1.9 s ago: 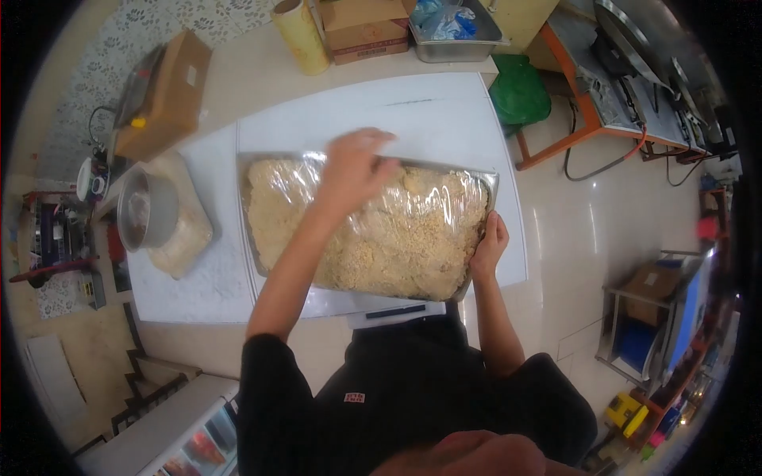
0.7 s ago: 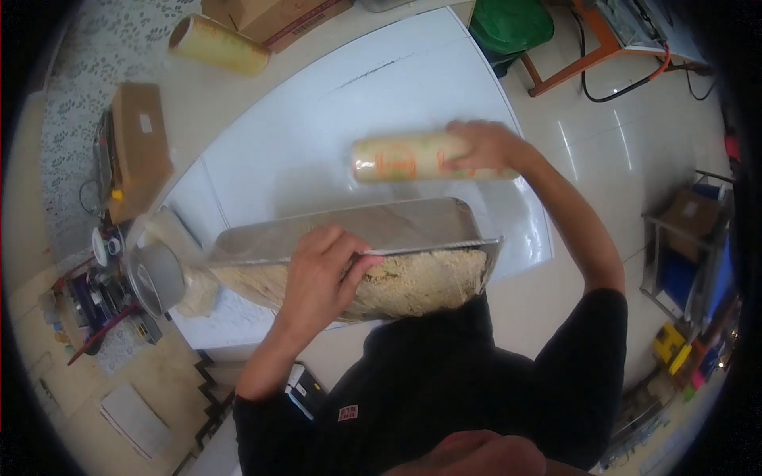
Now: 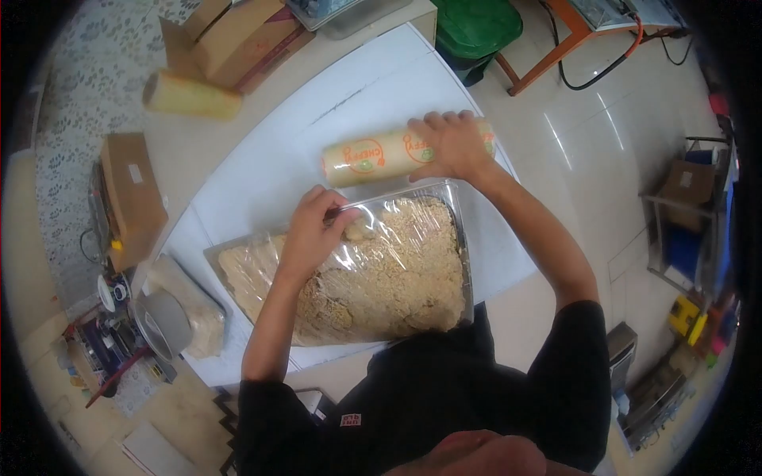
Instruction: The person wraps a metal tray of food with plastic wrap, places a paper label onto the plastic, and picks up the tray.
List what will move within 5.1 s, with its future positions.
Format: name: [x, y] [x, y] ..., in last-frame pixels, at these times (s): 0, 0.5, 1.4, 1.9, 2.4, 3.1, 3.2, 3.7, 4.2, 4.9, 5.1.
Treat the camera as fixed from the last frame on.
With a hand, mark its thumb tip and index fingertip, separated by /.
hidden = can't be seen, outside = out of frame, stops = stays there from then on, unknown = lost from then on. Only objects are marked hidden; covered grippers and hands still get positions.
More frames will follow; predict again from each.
plastic wrap roll with orange print: [407, 151] [420, 159] [390, 145] [399, 337] [425, 391] [405, 376] [405, 364] [402, 343] [382, 342] [393, 321] [394, 315]
left hand: [357, 213]/[345, 209] [367, 189]/[357, 183] [262, 139]/[285, 132] [274, 337]/[298, 319] [362, 402]/[371, 392] [338, 376]/[346, 377] [338, 366]/[345, 367] [338, 342]/[352, 343] [337, 339]/[346, 340] [333, 327]/[338, 322] [326, 335]/[331, 333]
right hand: [420, 178]/[417, 124] [446, 112]/[458, 106] [485, 154]/[476, 137] [517, 336]/[507, 311] [510, 380]/[497, 365] [457, 374]/[451, 364] [451, 361]/[452, 347] [450, 334]/[455, 317] [405, 343]/[409, 326] [398, 299]/[390, 275] [462, 262]/[468, 240]

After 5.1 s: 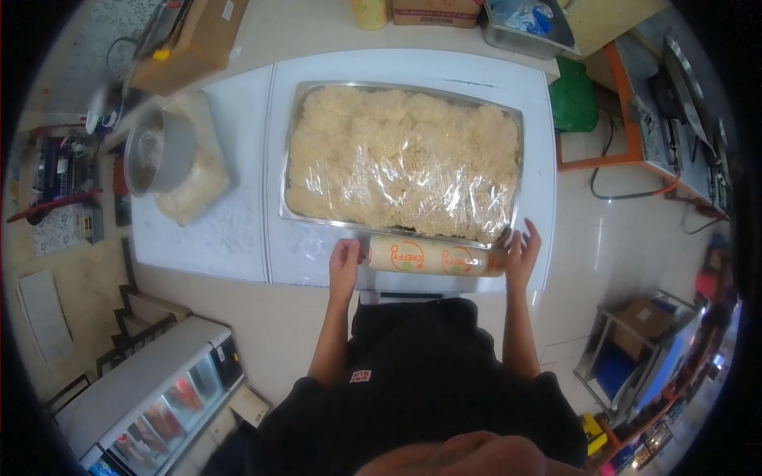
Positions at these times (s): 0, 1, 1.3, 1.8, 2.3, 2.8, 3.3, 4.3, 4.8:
metal tray of food: [402, 161] [396, 166] [338, 76] [292, 145] [406, 258] [402, 251] [401, 252] [402, 234] [402, 234]
plastic wrap roll with orange print: [437, 257] [437, 257] [437, 257] [437, 257] [437, 257] [397, 160] [405, 153] [387, 133] [361, 191]
left hand: [359, 245]/[360, 247] [280, 162]/[295, 167] [187, 140]/[201, 133] [144, 273]/[153, 250] [291, 278]/[304, 279] [349, 184]/[341, 184] [352, 181]/[344, 187] [312, 129]/[326, 134] [242, 206]/[261, 188]
right hand: [518, 234]/[526, 222] [514, 128]/[506, 136] [483, 7]/[477, 16] [556, 47]/[535, 42] [515, 219]/[509, 230] [402, 160]/[396, 142] [381, 155]/[383, 125] [448, 117]/[445, 119] [461, 209]/[460, 179]

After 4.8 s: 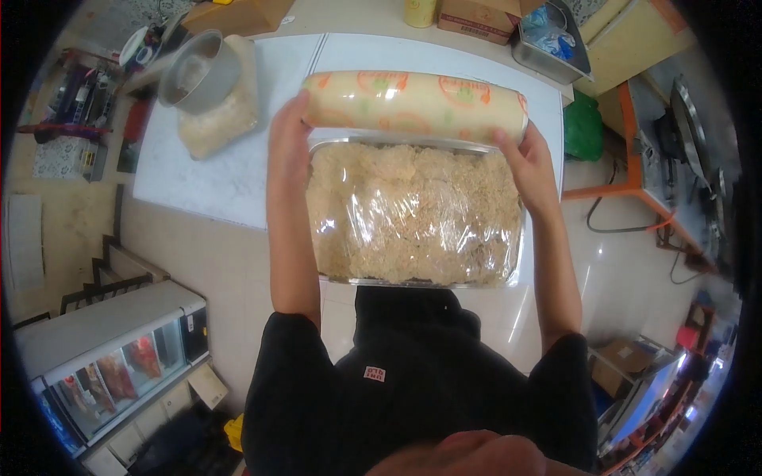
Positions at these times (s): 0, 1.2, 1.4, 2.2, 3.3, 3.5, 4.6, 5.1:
plastic wrap roll with orange print: [414, 106] [399, 173] [397, 171] [403, 128] [426, 199] [428, 204] [409, 265] [412, 264]
white handwritten paper label: outside outside outside [508, 189] [415, 207] [412, 207] [414, 202] [413, 209]
left hand: [301, 94]/[319, 92] [283, 207]/[299, 188] [278, 202]/[298, 183] [277, 174]/[298, 154] [306, 209]/[319, 183] [309, 210]/[321, 185] [326, 257]/[328, 230] [338, 256]/[347, 241]
right hand: [499, 129]/[497, 114] [514, 1]/outside outside [532, 183]/[521, 175] [435, 209]/[426, 204] [422, 225]/[407, 213] [408, 254]/[398, 217] [470, 303]/[465, 285]

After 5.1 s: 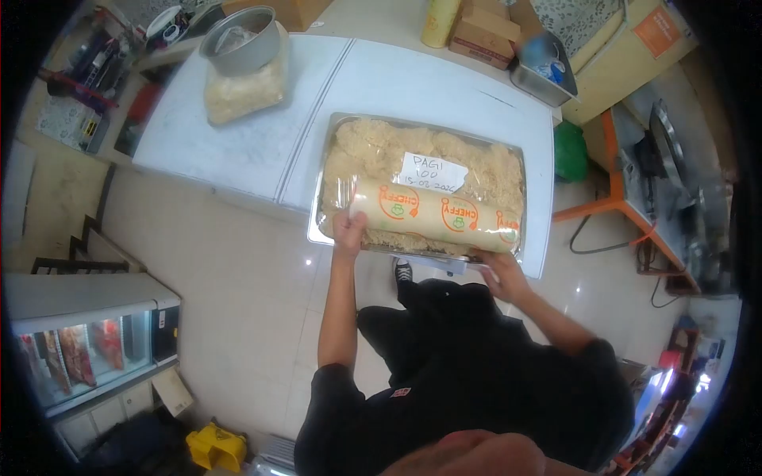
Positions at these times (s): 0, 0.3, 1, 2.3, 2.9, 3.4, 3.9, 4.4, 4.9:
metal tray of food: [421, 184] [421, 184] [421, 184] [421, 184] [421, 184] [434, 142] [439, 63] outside [409, 174]
plastic wrap roll with orange print: [436, 215] [434, 224] [408, 269] [388, 202] [398, 202] stops
white handwritten paper label: [432, 174] [432, 174] [432, 174] [432, 174] [432, 174] [438, 135] [455, 61] outside [433, 183]
left hand: [358, 213]/[366, 203] [356, 223]/[366, 214] [352, 263]/[357, 261] [343, 181]/[346, 176] [395, 153]/[393, 145] [350, 95]/[349, 104] [348, 35]/[350, 45] outside [321, 138]/[325, 152]
right hand: [483, 271]/[478, 252] [511, 254]/[499, 245] [463, 275]/[465, 264] [437, 220]/[450, 217] [414, 144]/[429, 119] [528, 184]/[519, 190] [549, 98]/[542, 99] [612, 29]/[604, 29] [527, 201]/[517, 203]

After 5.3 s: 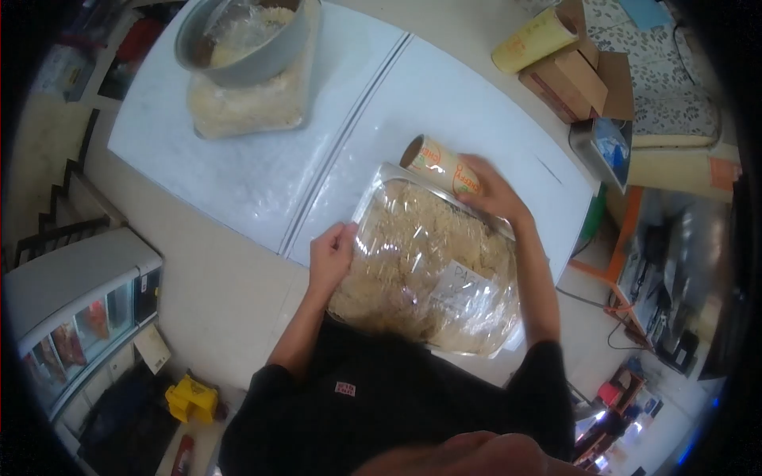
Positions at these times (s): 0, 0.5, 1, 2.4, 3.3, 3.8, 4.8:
metal tray of food: [429, 267] [428, 261] [432, 255] [403, 306] stops
plastic wrap roll with orange print: [452, 174] [455, 146] [479, 143] [347, 306] [328, 323] [325, 314] [403, 248]
white handwritten paper label: [464, 292] [472, 288] [464, 277] [498, 236] stops
left hand: [352, 227]/[344, 245] [361, 217]/[354, 231] [366, 201]/[361, 206] [277, 263]/[294, 244] [270, 295]/[281, 285] [282, 293]/[288, 288] [371, 185]/[368, 152]
right hand: [463, 193]/[468, 158] [455, 168]/[451, 113] [476, 157]/[489, 118] [381, 390]/[390, 375] [377, 381]/[373, 370] [385, 355]/[374, 348] [447, 296]/[436, 290]

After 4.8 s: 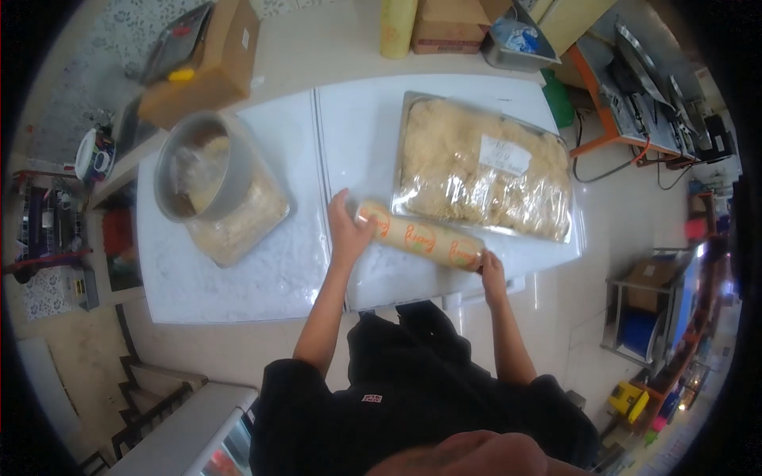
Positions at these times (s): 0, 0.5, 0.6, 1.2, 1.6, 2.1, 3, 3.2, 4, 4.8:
metal tray of food: [486, 169] [496, 169] [495, 170] [504, 105] [572, 26] [392, 245] [356, 267] [359, 267] [380, 259] [417, 203]
plastic wrap roll with orange print: [421, 238] [448, 240] [448, 240] [448, 240] [448, 240] [448, 240] [336, 176] [343, 177] [350, 181] [354, 131]
white handwritten paper label: [505, 156] [470, 165] [465, 171] [514, 133] [592, 62] [412, 257] [426, 276] [426, 278] [416, 301] [442, 219]
left hand: [366, 212]/[346, 192] [409, 188]/[394, 177] [410, 164]/[397, 162] [419, 41]/[414, 53] outside [286, 203]/[290, 213] [280, 215]/[281, 225] [286, 217]/[288, 228] [287, 218]/[290, 228] [348, 144]/[340, 143]
right hand: [486, 250]/[475, 253] [578, 205]/[581, 202] [573, 193]/[569, 192] [610, 159]/[602, 154] [697, 156]/[688, 143] [521, 274]/[510, 273] [340, 193]/[337, 162] [347, 193]/[340, 159] [501, 250]/[496, 264] [357, 125]/[358, 112]

